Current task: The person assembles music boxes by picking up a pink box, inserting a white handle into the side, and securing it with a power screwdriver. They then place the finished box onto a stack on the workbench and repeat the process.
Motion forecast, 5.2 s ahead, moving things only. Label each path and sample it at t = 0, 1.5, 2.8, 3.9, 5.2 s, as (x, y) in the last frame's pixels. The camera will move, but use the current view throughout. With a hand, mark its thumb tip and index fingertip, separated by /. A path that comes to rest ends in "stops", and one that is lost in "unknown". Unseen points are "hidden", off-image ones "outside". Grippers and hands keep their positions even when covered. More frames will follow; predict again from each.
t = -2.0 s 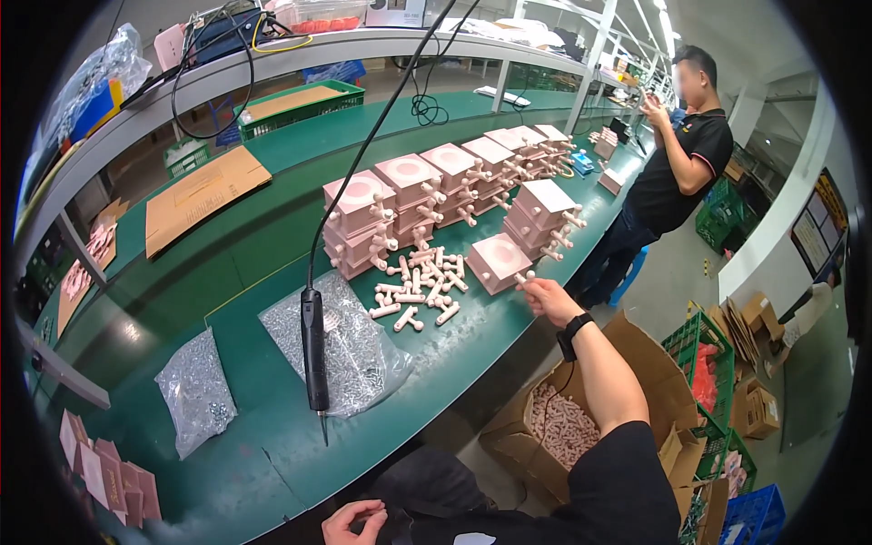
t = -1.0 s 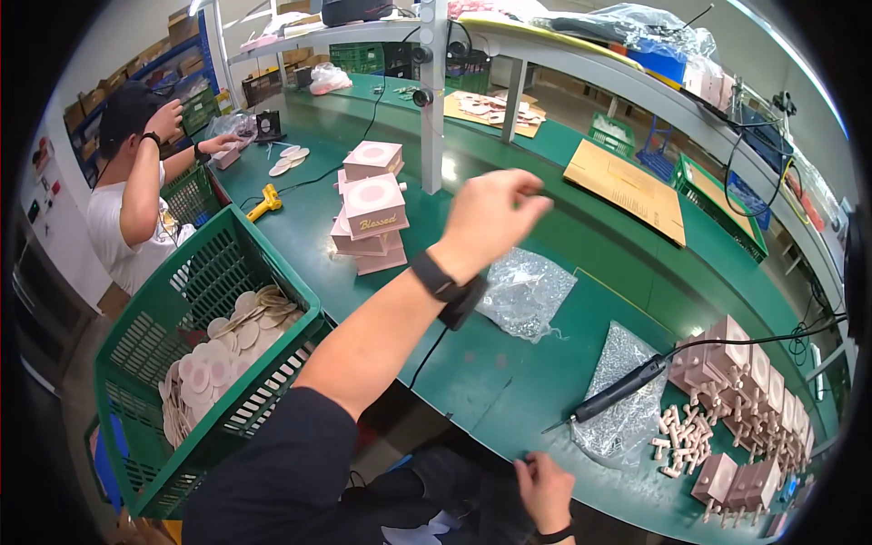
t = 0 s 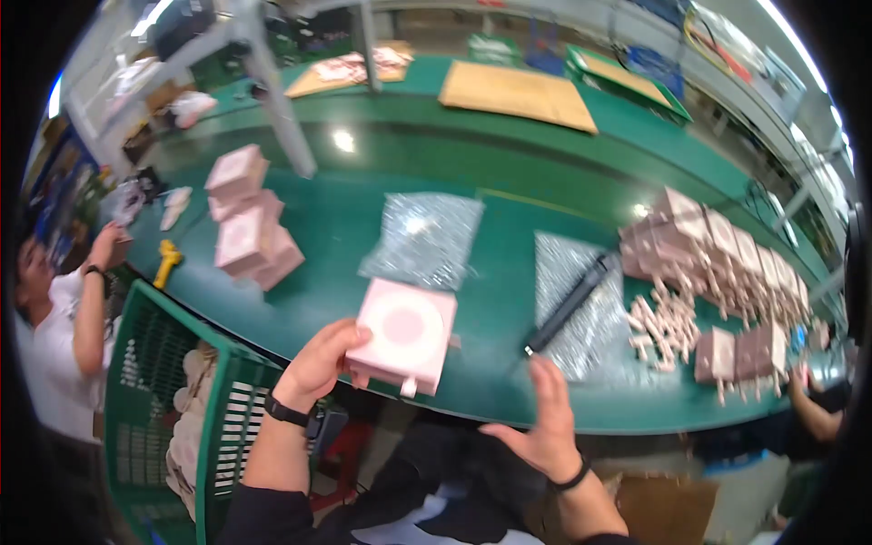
pink music box: (402, 335) (487, 361) stops
left hand: (365, 326)/(379, 333) (442, 266)/(435, 265) (421, 392)/(424, 385) (467, 418)/(476, 415) (475, 414)/(490, 414)
right hand: (496, 419)/(530, 369) (611, 363)/(614, 357) (495, 431)/(475, 435) (492, 445)/(481, 446) (495, 436)/(481, 437)

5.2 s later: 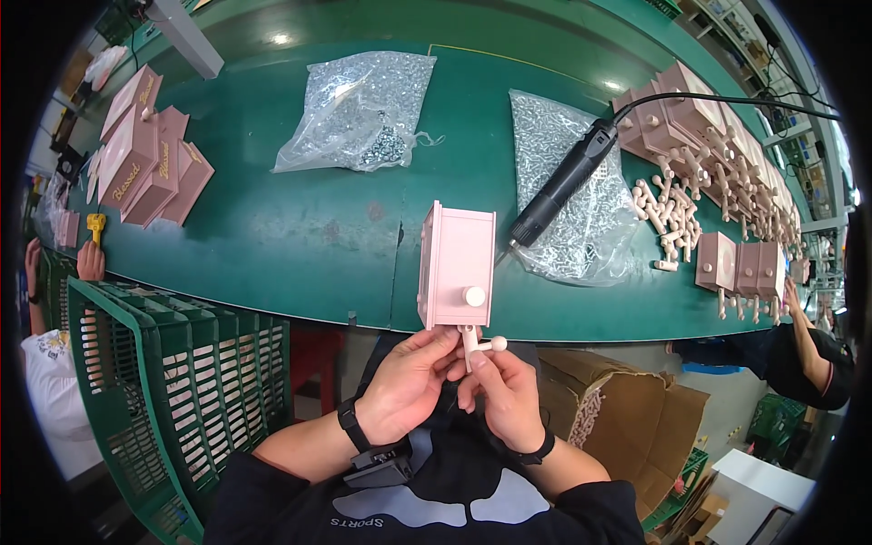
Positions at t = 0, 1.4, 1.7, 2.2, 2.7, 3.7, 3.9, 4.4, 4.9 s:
left hand: (449, 329)/(467, 326) (459, 336)/(471, 324) (461, 333)/(473, 322) (463, 335)/(476, 326) stops
right hand: (478, 356)/(461, 357) (511, 350)/(499, 364) (596, 258)/(598, 252) (592, 254)/(596, 250) (541, 295)/(540, 289) (476, 329)/(484, 333) (477, 327)/(487, 333) (482, 328)/(489, 331) (476, 323)/(483, 323)

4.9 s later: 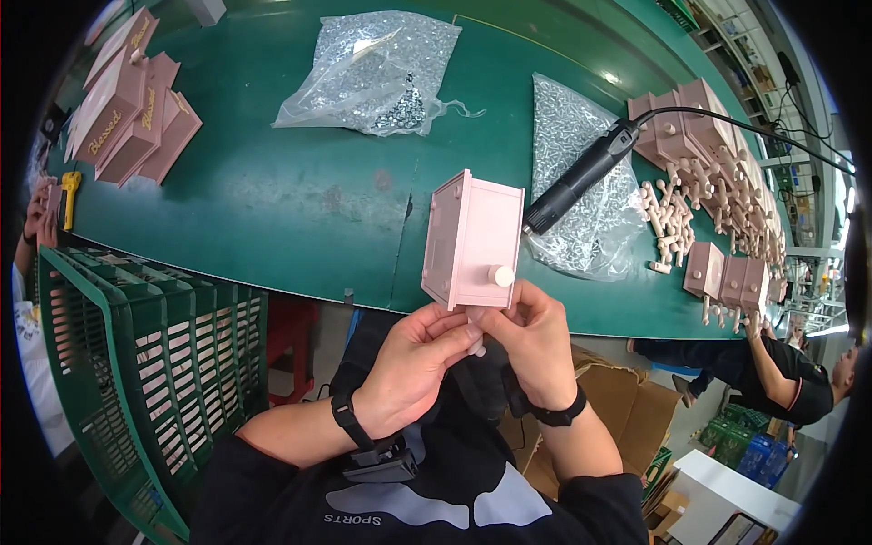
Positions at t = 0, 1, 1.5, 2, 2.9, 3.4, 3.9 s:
pink music box: (473, 241) (469, 240) (469, 240) (469, 240) (469, 240) (468, 246) (417, 239)
white crank handle: (477, 337) (482, 347) (473, 349) (467, 349) (464, 340) (483, 354) (448, 341)
black power screwdriver: (580, 177) (621, 201) (694, 402) (663, 405) (639, 418) (722, 232) (573, 142)
left hand: (472, 325)/(479, 305) (468, 317)/(479, 302) (477, 318)/(487, 305) (480, 319)/(491, 307) (475, 318)/(484, 306) (474, 322)/(483, 313) (424, 297)/(446, 290)
right hand: (479, 308)/(485, 308) (647, 160)/(673, 124) (726, 378)/(723, 316) (667, 392)/(676, 315) (617, 422)/(647, 328) (715, 167)/(702, 157) (553, 130)/(582, 120)

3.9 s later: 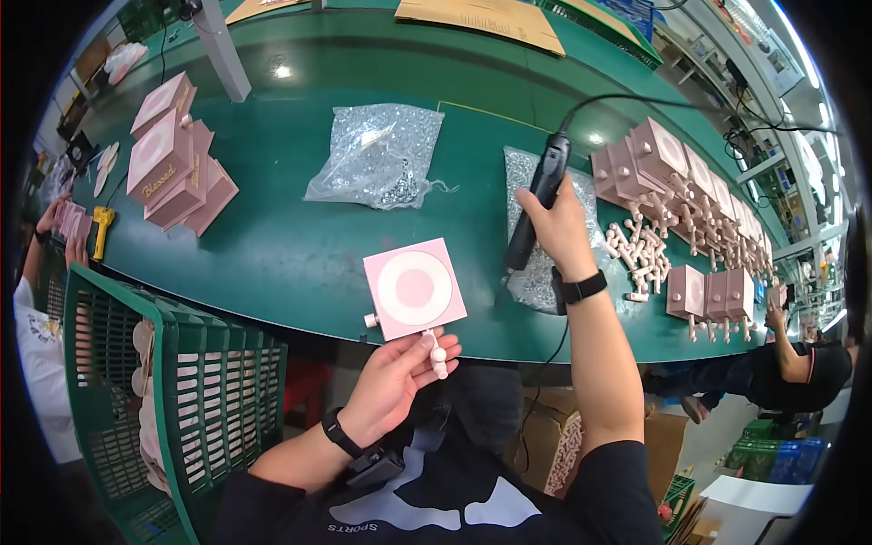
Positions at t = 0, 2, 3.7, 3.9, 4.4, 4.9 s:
pink music box: (414, 287) (705, 288) stops
pink music box: (159, 159) (159, 159) (151, 162) (260, 182) (412, 328) (438, 278)
white crank handle: (437, 356) (698, 325) (711, 328) stops
black power screwdriver: (537, 202) (547, 228) stops
left hand: (423, 336)/(441, 332) (412, 322)/(404, 326) (186, 160)/(129, 174) (231, 222)/(215, 166) (402, 247)/(430, 267) (392, 265)/(390, 222)
right hand: (521, 195)/(545, 182) (708, 320)/(702, 323) (443, 367)/(451, 354) (474, 336)/(498, 292) (425, 375)/(445, 328) (550, 314)/(569, 296)

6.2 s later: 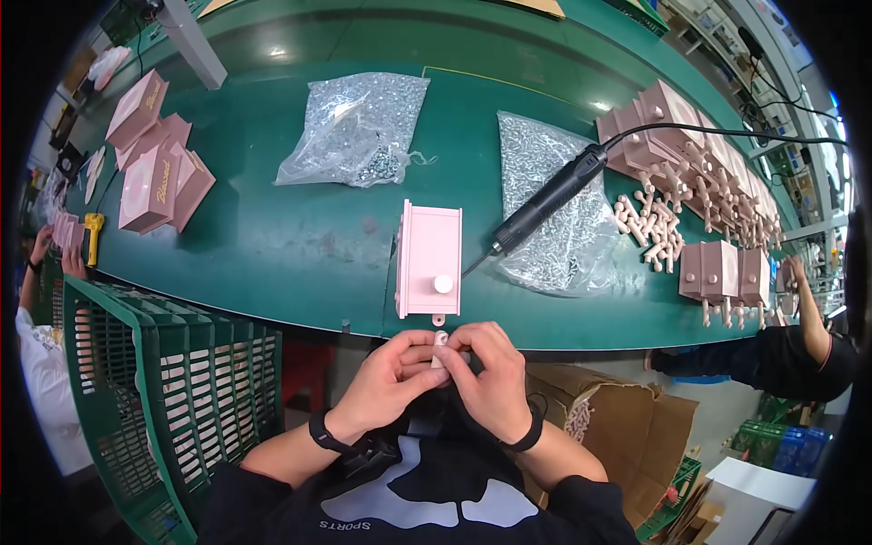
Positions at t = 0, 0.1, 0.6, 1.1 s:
left hand: (441, 368)/(442, 339) (439, 366)/(443, 338) (446, 365)/(446, 325) (451, 370)/(452, 321)
right hand: (443, 351)/(454, 343) (445, 347)/(458, 338) (500, 317)/(507, 311) (569, 267)/(574, 262)

